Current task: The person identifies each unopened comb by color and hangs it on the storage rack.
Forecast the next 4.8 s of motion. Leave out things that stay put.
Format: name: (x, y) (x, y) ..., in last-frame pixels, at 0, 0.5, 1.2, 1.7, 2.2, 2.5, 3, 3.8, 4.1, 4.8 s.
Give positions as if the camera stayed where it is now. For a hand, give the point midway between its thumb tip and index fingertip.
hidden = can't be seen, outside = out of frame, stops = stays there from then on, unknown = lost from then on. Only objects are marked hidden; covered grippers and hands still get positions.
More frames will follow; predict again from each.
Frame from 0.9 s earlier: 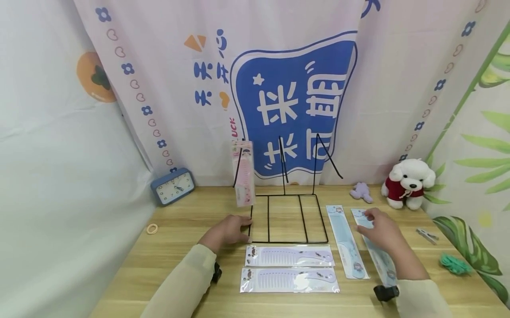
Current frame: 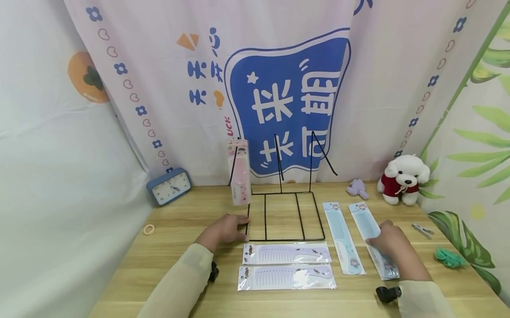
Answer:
blue comb in clear packaging: (372, 239) (374, 218) (352, 205) (300, 216) (291, 216) (290, 212) (285, 187) (279, 172) (278, 169) (275, 169)
right hand: (368, 234) (373, 212) (351, 209) (303, 220) (294, 219) (292, 213) (286, 186) (281, 174) (279, 172) (278, 171)

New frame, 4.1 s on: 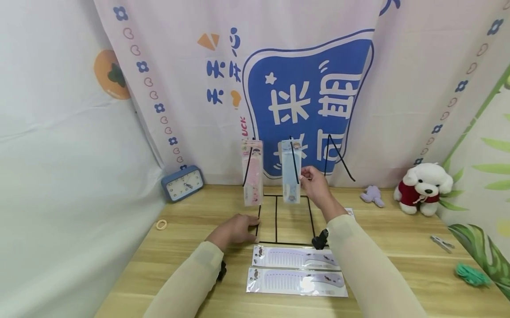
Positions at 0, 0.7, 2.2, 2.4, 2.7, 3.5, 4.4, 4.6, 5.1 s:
blue comb in clear packaging: (349, 212) (349, 212) (349, 212) (349, 212) (356, 245) (361, 234) (366, 216) (352, 219) (306, 224)
right hand: (293, 174) (291, 173) (321, 205) (340, 223) (349, 237) (357, 223) (357, 218) (344, 221) (305, 229)

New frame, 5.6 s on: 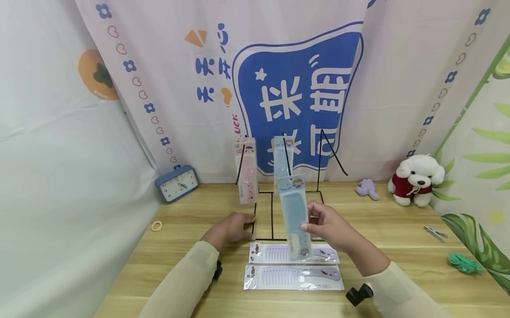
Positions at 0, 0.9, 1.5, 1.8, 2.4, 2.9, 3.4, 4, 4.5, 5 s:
blue comb in clear packaging: (296, 218) (290, 184) (287, 175) (285, 172) stops
right hand: (295, 222) (289, 187) (286, 177) (286, 176) (286, 174) (285, 174) (285, 174) (295, 191) (295, 265) (301, 278)

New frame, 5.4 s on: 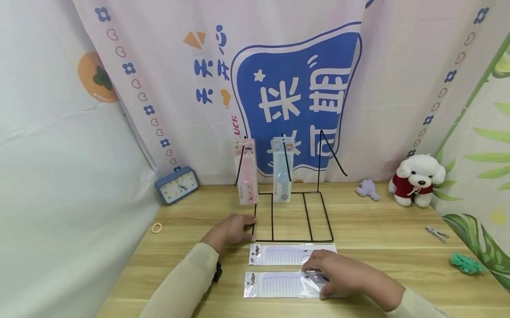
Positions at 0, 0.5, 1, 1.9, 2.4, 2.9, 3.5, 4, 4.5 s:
purple comb in clear packaging: (294, 284) (296, 283) (304, 235) (340, 210) (336, 202) (328, 178) (324, 169) (322, 166) (317, 163)
right hand: (303, 284) (303, 276) (317, 241) (339, 230) (336, 221) (328, 193) (325, 183) (321, 179) (320, 177)

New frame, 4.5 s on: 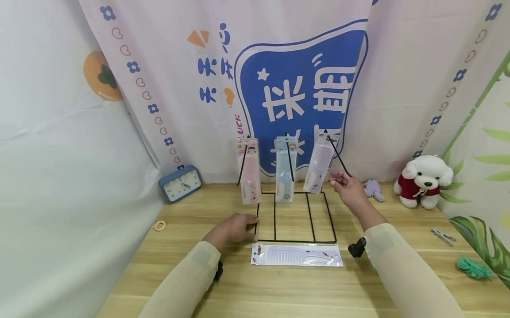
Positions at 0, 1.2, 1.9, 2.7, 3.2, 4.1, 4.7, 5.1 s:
purple comb in clear packaging: (296, 255) (296, 255) (296, 255) (296, 255) (296, 255) (298, 265) (301, 271) (303, 269)
right hand: (323, 177) (321, 178) (321, 179) (302, 238) (305, 257) (308, 267) (309, 269) (311, 263)

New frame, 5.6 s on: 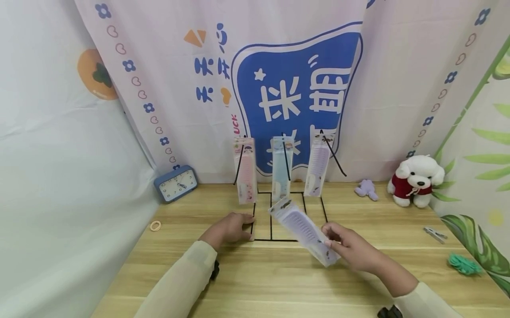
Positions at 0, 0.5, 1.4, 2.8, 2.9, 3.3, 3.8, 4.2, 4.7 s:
purple comb in clear packaging: (306, 232) (336, 211) (336, 198) (323, 170) (322, 168) stops
right hand: (316, 239) (334, 229) (335, 214) (321, 184) stops

